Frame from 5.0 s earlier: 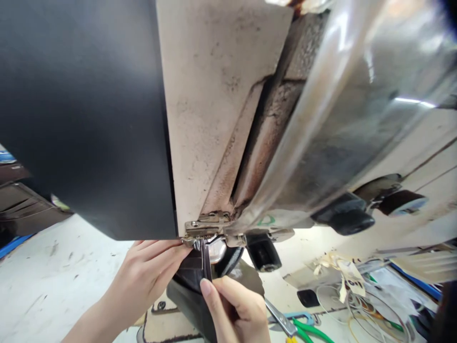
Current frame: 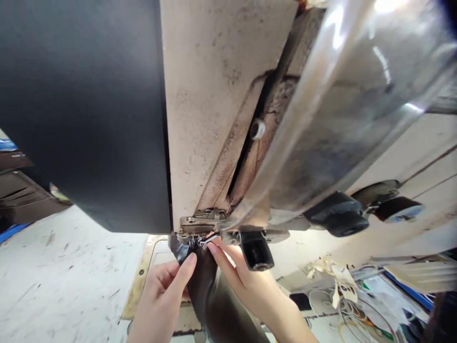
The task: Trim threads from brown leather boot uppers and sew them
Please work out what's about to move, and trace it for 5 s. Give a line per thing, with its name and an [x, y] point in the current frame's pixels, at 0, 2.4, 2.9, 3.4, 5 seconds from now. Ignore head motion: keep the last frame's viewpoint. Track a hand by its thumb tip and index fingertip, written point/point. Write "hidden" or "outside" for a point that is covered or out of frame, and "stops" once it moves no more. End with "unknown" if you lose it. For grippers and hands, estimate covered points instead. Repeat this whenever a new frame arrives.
dark brown leather boot upper: [214, 295] hidden outside hidden outside
green and yellow handled scissors: outside outside outside [280, 337] outside

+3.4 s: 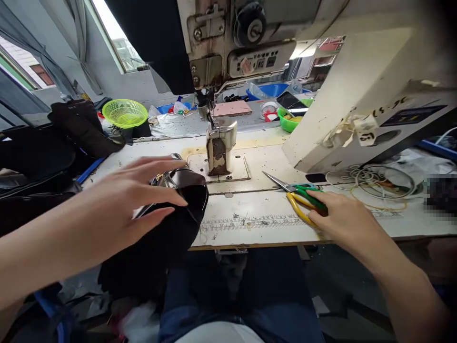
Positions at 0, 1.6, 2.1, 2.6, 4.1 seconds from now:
dark brown leather boot upper: [161, 224] [164, 247] [150, 201] [146, 207] [159, 213]
green and yellow handled scissors: [294, 192] [212, 232] [177, 205] [206, 210] [209, 262]
left hand: [170, 203]/[186, 203] [207, 206]/[208, 212] [161, 220]/[170, 219] [168, 208]/[169, 198] [180, 220]/[185, 217]
right hand: [312, 206]/[305, 195] [211, 241]/[225, 240] [174, 209]/[185, 205] [211, 215]/[222, 215] [215, 263]/[215, 300]

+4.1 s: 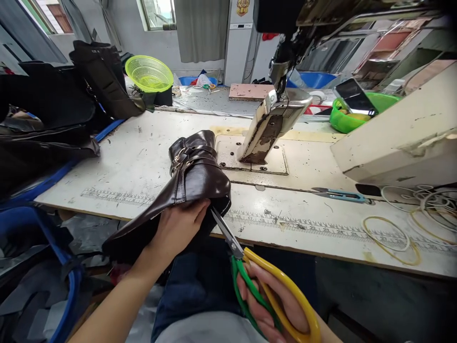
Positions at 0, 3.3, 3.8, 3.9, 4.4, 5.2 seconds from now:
dark brown leather boot upper: [182, 191] hidden hidden [191, 216] [201, 199] [223, 173]
green and yellow handled scissors: [241, 257] [312, 280] [312, 277] [303, 275] [291, 265] [278, 242]
right hand: [246, 259]/[241, 297] [320, 290]/[338, 296] [328, 289]/[336, 292] [323, 288]/[336, 294] [298, 276]/[318, 282] [284, 260]/[298, 256]

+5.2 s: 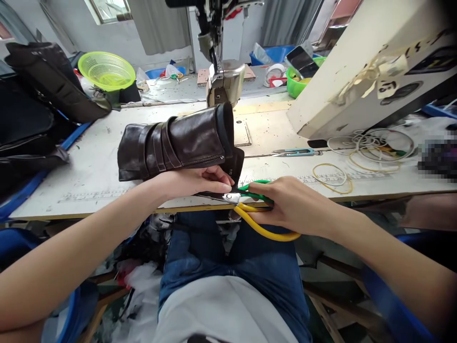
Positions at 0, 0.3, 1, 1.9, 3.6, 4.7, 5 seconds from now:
dark brown leather boot upper: [179, 148] [187, 148] [189, 153] [199, 152] [198, 152] [171, 235] [180, 232]
green and yellow handled scissors: [241, 199] [235, 201] [231, 201] [231, 201] [319, 172] [202, 179] [211, 169]
left hand: [234, 190]/[231, 189] [236, 177]/[233, 179] [177, 179]/[178, 190] [172, 177]/[178, 186] [186, 166]/[186, 183] [169, 192]/[170, 195] [193, 194]/[206, 189]
right hand: [246, 211]/[258, 206] [240, 213]/[251, 212] [238, 213]/[240, 210] [237, 211]/[239, 208] [277, 187]/[296, 155] [213, 191]/[215, 184] [219, 186]/[224, 181]

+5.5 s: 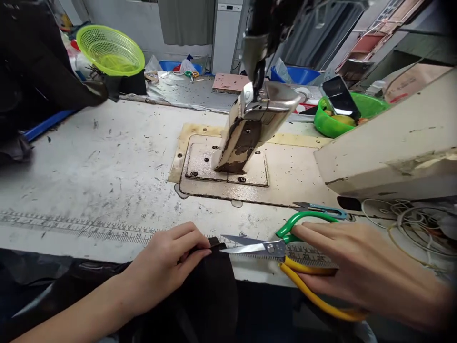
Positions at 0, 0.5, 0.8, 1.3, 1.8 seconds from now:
dark brown leather boot upper: [182, 310] [176, 304] [169, 314] outside outside
green and yellow handled scissors: [283, 250] [271, 243] [260, 242] [249, 241] [223, 242]
left hand: [204, 247]/[209, 252] [200, 240]/[202, 250] [199, 241]/[203, 251] [203, 239]/[199, 245] [189, 215]/[186, 219]
right hand: [293, 254]/[308, 254] [281, 238]/[298, 245] [270, 249]/[288, 246] [262, 253]/[274, 246] [235, 252]/[247, 246]

